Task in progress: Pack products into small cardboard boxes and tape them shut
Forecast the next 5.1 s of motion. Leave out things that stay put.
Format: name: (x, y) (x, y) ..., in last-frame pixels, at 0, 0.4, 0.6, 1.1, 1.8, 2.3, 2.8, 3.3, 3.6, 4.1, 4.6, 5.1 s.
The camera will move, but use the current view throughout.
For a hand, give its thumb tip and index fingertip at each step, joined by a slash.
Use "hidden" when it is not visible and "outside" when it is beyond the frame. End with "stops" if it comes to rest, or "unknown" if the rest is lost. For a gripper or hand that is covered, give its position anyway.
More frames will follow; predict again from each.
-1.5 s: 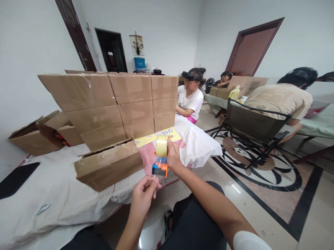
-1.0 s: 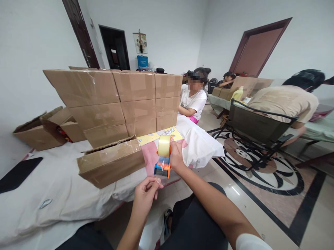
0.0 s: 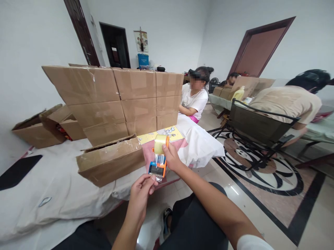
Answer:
orange and blue tape dispenser: (159, 157) (162, 154) (163, 154) (161, 155) (161, 158) (160, 158) (165, 151) (168, 147) (169, 143) stops
small cardboard box: (111, 161) (111, 161) (111, 161) (111, 161) (111, 161) (111, 161) (111, 161) (111, 161) (111, 161) (111, 161) (108, 153) (106, 152)
left hand: (155, 176)/(155, 179) (158, 178)/(157, 184) (158, 179)/(157, 184) (156, 181)/(156, 185) (157, 181)/(157, 184) (157, 183)/(155, 186) (165, 185)/(165, 187) (149, 177)/(147, 175) (142, 176)/(139, 174) (113, 170)/(106, 163) (110, 160)/(109, 149) (109, 159)/(109, 147)
right hand: (163, 143)/(161, 150) (167, 143)/(166, 152) (169, 141)/(169, 151) (166, 141)/(169, 152) (166, 141)/(167, 153) (165, 142)/(166, 153) unknown

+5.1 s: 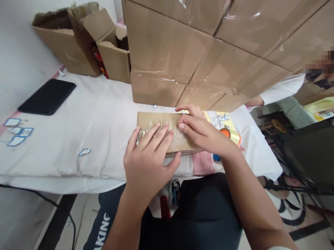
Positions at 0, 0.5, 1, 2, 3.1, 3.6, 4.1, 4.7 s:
small cardboard box: (170, 133) (168, 131) (168, 131) (179, 140) (191, 148) (189, 149) (199, 154) (185, 157)
left hand: (176, 151)/(181, 132) (175, 153)/(184, 149) (178, 150)/(180, 145) (181, 156)/(186, 140) (190, 156)/(194, 145) (190, 156)/(194, 145) (179, 155)/(185, 144) (176, 164)/(184, 157)
right hand: (179, 125)/(178, 133) (177, 124)/(177, 131) (178, 122)/(180, 120) (189, 121)/(185, 120) unknown

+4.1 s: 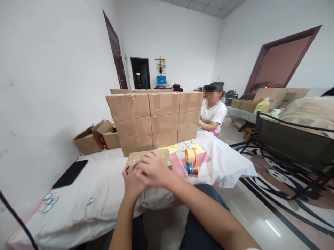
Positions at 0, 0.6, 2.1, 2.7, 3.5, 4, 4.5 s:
small cardboard box: (150, 162) (147, 169) (227, 140) (214, 139) (208, 132) stops
left hand: (148, 171)/(150, 164) (146, 177)/(148, 170) (151, 171)/(151, 169) (160, 179)/(165, 176) (159, 177)/(164, 177) (95, 189)/(102, 186) (84, 158)/(90, 155)
right hand: (131, 178)/(135, 173) (163, 190)/(172, 154) (225, 154)/(249, 147) (212, 146)/(229, 137) (204, 143)/(218, 137) (141, 150)/(140, 147) (99, 150)/(103, 138)

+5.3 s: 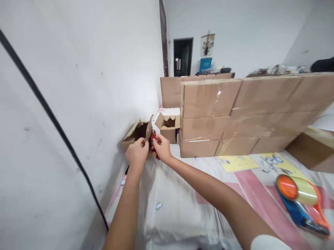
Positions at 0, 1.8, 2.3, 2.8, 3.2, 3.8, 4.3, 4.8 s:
small cardboard box: (137, 138) (240, 216) stops
red snack packet: (154, 144) (274, 192) (266, 192) (262, 191) (258, 188) (258, 187) (258, 184) (252, 184)
right hand: (154, 139)/(154, 142) (311, 196)/(309, 206) (292, 189)/(289, 196) (285, 187)/(281, 194) (282, 185)/(278, 191) (281, 185)/(277, 192) (270, 187)/(275, 186) (261, 191)/(263, 187)

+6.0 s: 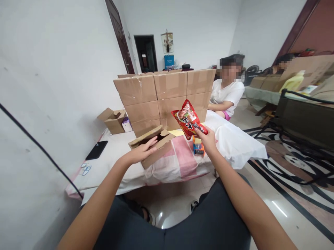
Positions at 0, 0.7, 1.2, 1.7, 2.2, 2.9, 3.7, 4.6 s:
small cardboard box: (153, 147) (155, 143) (159, 142) (155, 143) (157, 146) (154, 145) (154, 142) (157, 147)
red snack packet: (188, 121) (192, 118) (192, 117) (167, 122) (148, 130) (147, 128) (153, 137) (153, 137)
left hand: (156, 148)/(158, 140) (166, 137)/(169, 129) (169, 135)/(172, 134) (140, 140)/(141, 146) (144, 146)/(144, 147) (138, 146)/(141, 142) (139, 146)/(141, 141) (146, 126)/(149, 126)
right hand: (195, 128)/(196, 128) (197, 127)/(197, 126) (198, 127)/(198, 128) (183, 130)/(184, 126) (170, 134)/(169, 129) (165, 128)/(162, 125) (165, 129)/(163, 124) (171, 139)/(172, 137)

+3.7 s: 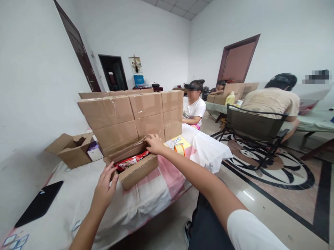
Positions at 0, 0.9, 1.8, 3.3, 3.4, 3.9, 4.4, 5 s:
orange and blue tape dispenser: (180, 151) (180, 151) (180, 151) (180, 151) (180, 151) (184, 158) (180, 162) (183, 181)
small cardboard box: (135, 167) (140, 171) (141, 167) (143, 165) (143, 166) (143, 165) (146, 165) (146, 165)
left hand: (117, 176)/(119, 169) (124, 150)/(127, 150) (123, 165)/(122, 153) (123, 164)/(125, 164) (127, 165)/(127, 163) (134, 170)/(134, 161) (140, 168)/(137, 158) (173, 176)/(167, 157)
right hand: (147, 149)/(144, 143) (154, 159)/(155, 157) (159, 155)/(158, 146) (166, 140)/(169, 135) (172, 141)/(175, 135) (176, 148)/(178, 149) (176, 159)/(176, 160) (173, 168)/(166, 171)

